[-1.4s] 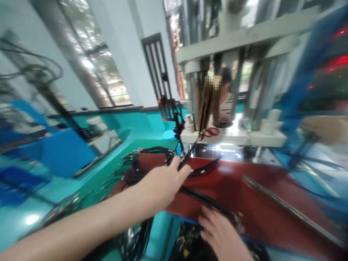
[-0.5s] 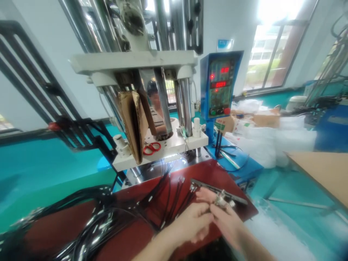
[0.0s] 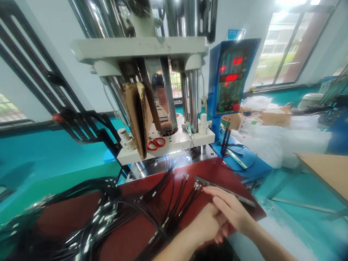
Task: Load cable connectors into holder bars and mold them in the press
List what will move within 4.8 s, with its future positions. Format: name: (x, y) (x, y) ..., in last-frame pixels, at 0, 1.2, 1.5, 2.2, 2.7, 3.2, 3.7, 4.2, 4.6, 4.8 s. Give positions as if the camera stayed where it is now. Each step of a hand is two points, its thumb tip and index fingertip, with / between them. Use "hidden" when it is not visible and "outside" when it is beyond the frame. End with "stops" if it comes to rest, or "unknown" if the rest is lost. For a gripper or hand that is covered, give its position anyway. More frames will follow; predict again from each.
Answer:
metal connector holder bar: (226, 191) (222, 191) (223, 189) (221, 186) (216, 185) (219, 187) (220, 188) (218, 187) (216, 187) (214, 187)
black cable bundle with metal connectors: (146, 215) (151, 222) (151, 220) (152, 219) (151, 217) (153, 213) (151, 213) stops
left hand: (229, 209)/(228, 225) (215, 210)/(217, 210) (219, 215)/(218, 214) (222, 213)/(223, 215) (221, 210)/(223, 215) (224, 206)/(222, 207) (213, 190)/(211, 194) (218, 199)/(216, 202) (217, 200)/(214, 203) (216, 197)/(213, 202)
right hand: (214, 196)/(204, 190) (228, 194)/(224, 206) (228, 194)/(220, 196) (227, 194)/(219, 196) (222, 195)/(216, 199) (225, 195)/(218, 187) (224, 194)/(218, 187) (223, 195)/(217, 188) (221, 195)/(216, 188) (220, 196)/(214, 188)

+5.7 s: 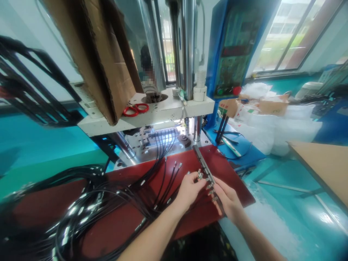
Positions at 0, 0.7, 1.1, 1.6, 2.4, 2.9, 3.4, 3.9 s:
left hand: (206, 180)/(206, 182) (198, 177)/(194, 177) (198, 175)/(198, 177) (201, 175)/(198, 182) unknown

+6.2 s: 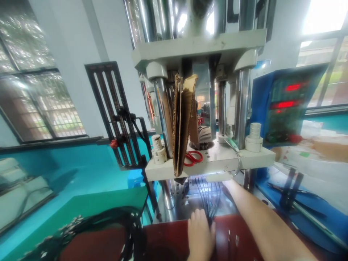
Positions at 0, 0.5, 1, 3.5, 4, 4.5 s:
metal connector holder bar: hidden hidden hidden (279, 243) (279, 243) outside
black cable bundle with molded ends: (208, 212) (207, 214) (225, 236) (122, 221) (120, 215) (120, 215)
metal connector holder bar: hidden hidden (213, 183) (271, 250) stops
left hand: (210, 223)/(204, 213) (207, 224)/(206, 216) (230, 226)/(233, 225) (100, 193)/(99, 198) outside/(163, 246) outside

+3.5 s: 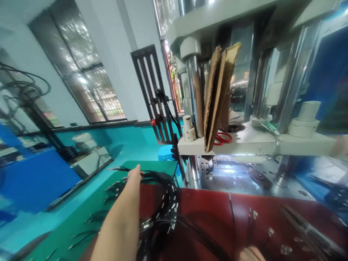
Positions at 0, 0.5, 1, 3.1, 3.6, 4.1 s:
metal connector holder bar: (315, 233) (315, 233) outside hidden hidden hidden
black cable bundle with metal connectors: (198, 233) (198, 233) (200, 235) (223, 187) stops
left hand: (145, 159)/(145, 163) (188, 223)/(194, 202) outside (242, 185)/(235, 179) (227, 172)/(227, 168) (244, 173)/(245, 163)

